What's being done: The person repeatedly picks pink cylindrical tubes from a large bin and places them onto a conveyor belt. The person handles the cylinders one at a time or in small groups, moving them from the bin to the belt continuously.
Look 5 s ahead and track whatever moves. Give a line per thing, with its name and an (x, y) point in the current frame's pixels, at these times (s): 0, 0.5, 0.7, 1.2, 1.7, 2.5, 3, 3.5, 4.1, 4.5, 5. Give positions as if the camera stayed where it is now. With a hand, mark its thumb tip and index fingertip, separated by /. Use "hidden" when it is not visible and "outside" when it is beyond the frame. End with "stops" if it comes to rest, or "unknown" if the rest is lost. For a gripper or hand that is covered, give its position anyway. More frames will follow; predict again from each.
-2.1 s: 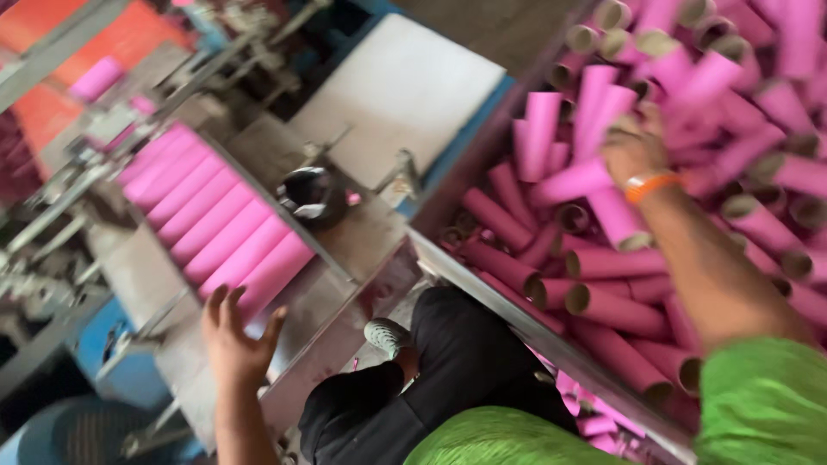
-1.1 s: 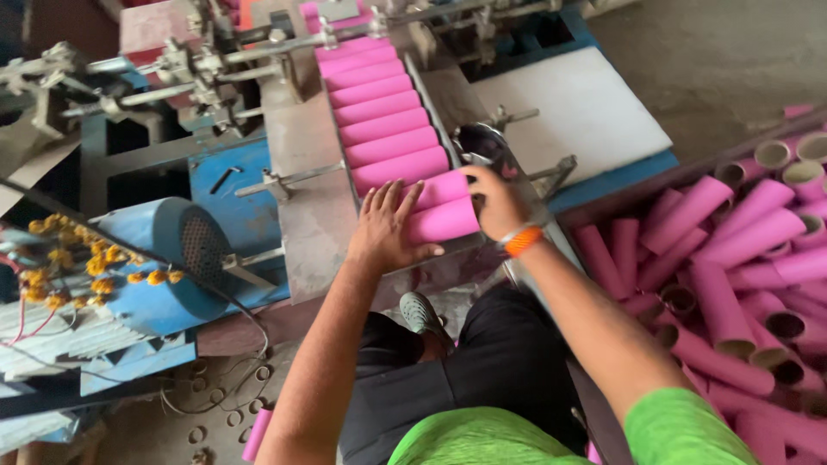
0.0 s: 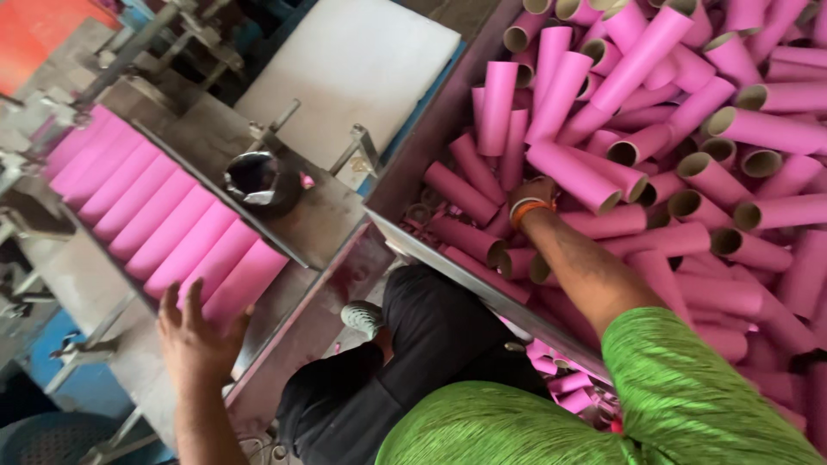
pair of pink tubes: (233, 274) (216, 267) (210, 267) (206, 269) (154, 232) stops
pair of pink tubes: hidden (517, 117) (397, 170) (311, 255) (262, 274) (224, 282) (217, 271) (216, 261) (207, 271) (153, 235) (153, 235)
pair of pink tubes: hidden hidden hidden hidden hidden hidden (504, 192) (567, 187) (317, 233) (265, 274) (234, 285)
left hand: (250, 309)/(196, 280) (239, 313)/(180, 297) (208, 315)/(158, 300) (211, 318)/(160, 299) (269, 331)/(217, 292) (239, 320)/(185, 292) (237, 316)/(189, 292) (232, 314)/(187, 297) (201, 322)/(144, 309) (270, 334)/(195, 280) (260, 323)/(195, 278)
right hand: (521, 201)/(524, 199) (555, 120)/(546, 79) (430, 156)/(414, 125) (311, 233)/(297, 220) (285, 245)/(266, 239) (492, 266)/(476, 238) (553, 181)/(546, 172) (608, 167)/(603, 162) (341, 203)/(323, 168) (290, 237)/(264, 222) (461, 169)/(460, 156)

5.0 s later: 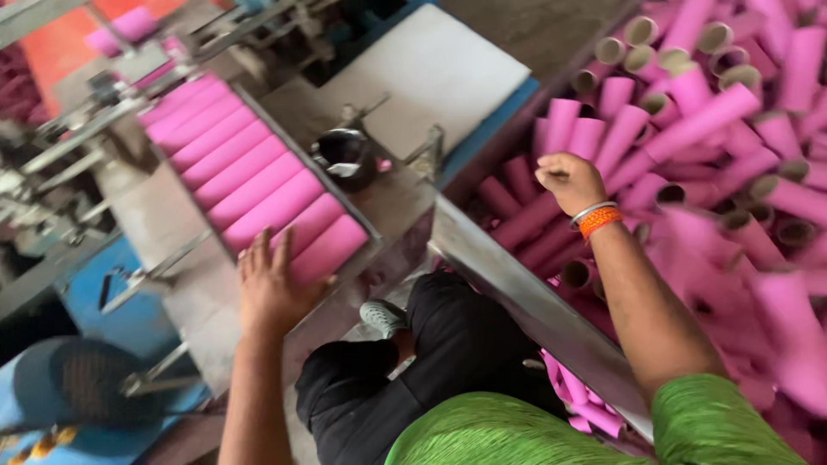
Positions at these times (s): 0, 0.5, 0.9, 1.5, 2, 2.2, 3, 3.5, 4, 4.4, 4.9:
pair of pink tubes: (317, 239) (309, 233) (302, 213) (278, 216) (275, 228) (264, 224) (252, 170) stops
pair of pink tubes: hidden hidden (586, 191) (577, 170) (400, 202) (364, 214) (306, 228) (280, 235) (264, 219) (280, 210) (297, 209)
pair of pink tubes: hidden hidden hidden hidden hidden hidden hidden hidden (599, 197) (566, 216) (595, 175)
left hand: (333, 279)/(286, 225) (320, 266)/(278, 220) (321, 262)/(281, 218) (315, 262)/(262, 228) (285, 258)/(254, 235) (294, 265)/(250, 232) (309, 269)/(279, 241) (292, 266)/(253, 255) (292, 260)/(253, 247) (303, 254)/(267, 229) (322, 253)/(283, 225)
right hand: (535, 178)/(535, 166) (526, 199)/(537, 173) (610, 143)/(618, 111) (605, 145)/(605, 138) (426, 164)/(421, 136) (384, 176)/(377, 156) (600, 187)/(606, 180) (648, 226)/(642, 194) (639, 182)/(648, 177) (600, 194)/(631, 191) (621, 125)/(632, 105)

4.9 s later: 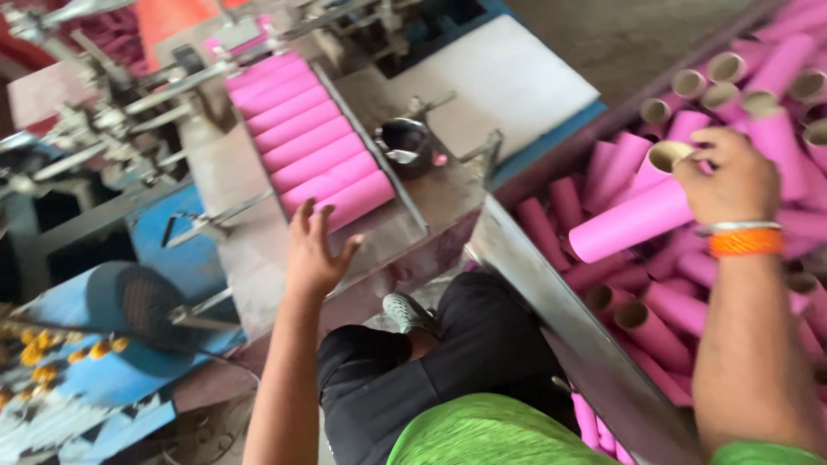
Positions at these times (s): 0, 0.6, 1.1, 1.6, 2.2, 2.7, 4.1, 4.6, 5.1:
pair of pink tubes: (342, 192) (324, 162) (324, 162) (324, 162) (324, 162) (324, 162) (324, 162) (324, 162) hidden
pair of pink tubes: (640, 207) (391, 228) (377, 221) (355, 218) (336, 186) (345, 184) (319, 144) stops
pair of pink tubes: hidden hidden hidden hidden hidden (675, 289) (362, 203) (342, 195) (336, 184)
pair of pink tubes: hidden hidden hidden hidden hidden hidden hidden (578, 266) (591, 230)
left hand: (359, 236)/(329, 203) (376, 226)/(367, 191) (379, 259)/(356, 187) (365, 256)/(336, 196) (358, 240)/(333, 193) (363, 233)/(336, 185) (364, 246)/(344, 189) (349, 237)/(326, 185) (344, 234)/(320, 188)
right hand: (676, 161)/(690, 143) (402, 179)/(401, 163) (377, 199)/(384, 179) (664, 219)/(676, 212) (628, 275)/(631, 261) (611, 278)/(611, 277) (542, 168)/(534, 157) (573, 281)/(571, 269) (616, 199)/(629, 173)

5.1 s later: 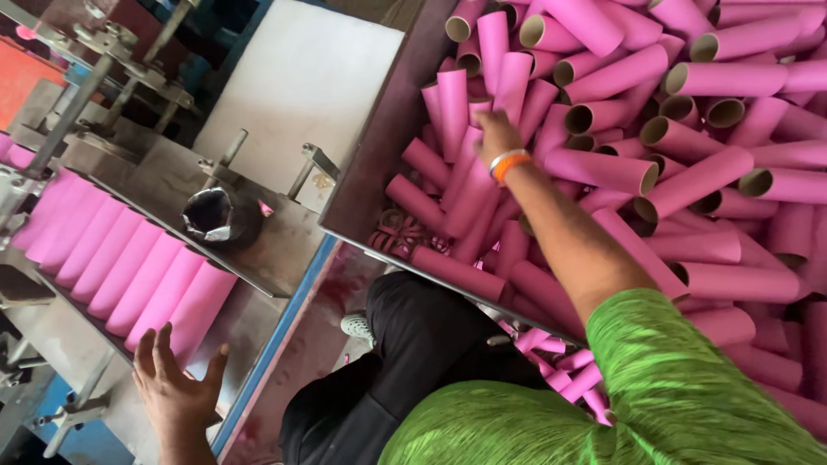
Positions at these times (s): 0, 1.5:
pair of pink tubes: (185, 307) (157, 302)
pair of pink tubes: (470, 187) (229, 315)
left hand: (224, 349)/(165, 326) (251, 353)/(197, 334)
right hand: (475, 147)/(473, 118) (290, 229)/(288, 219)

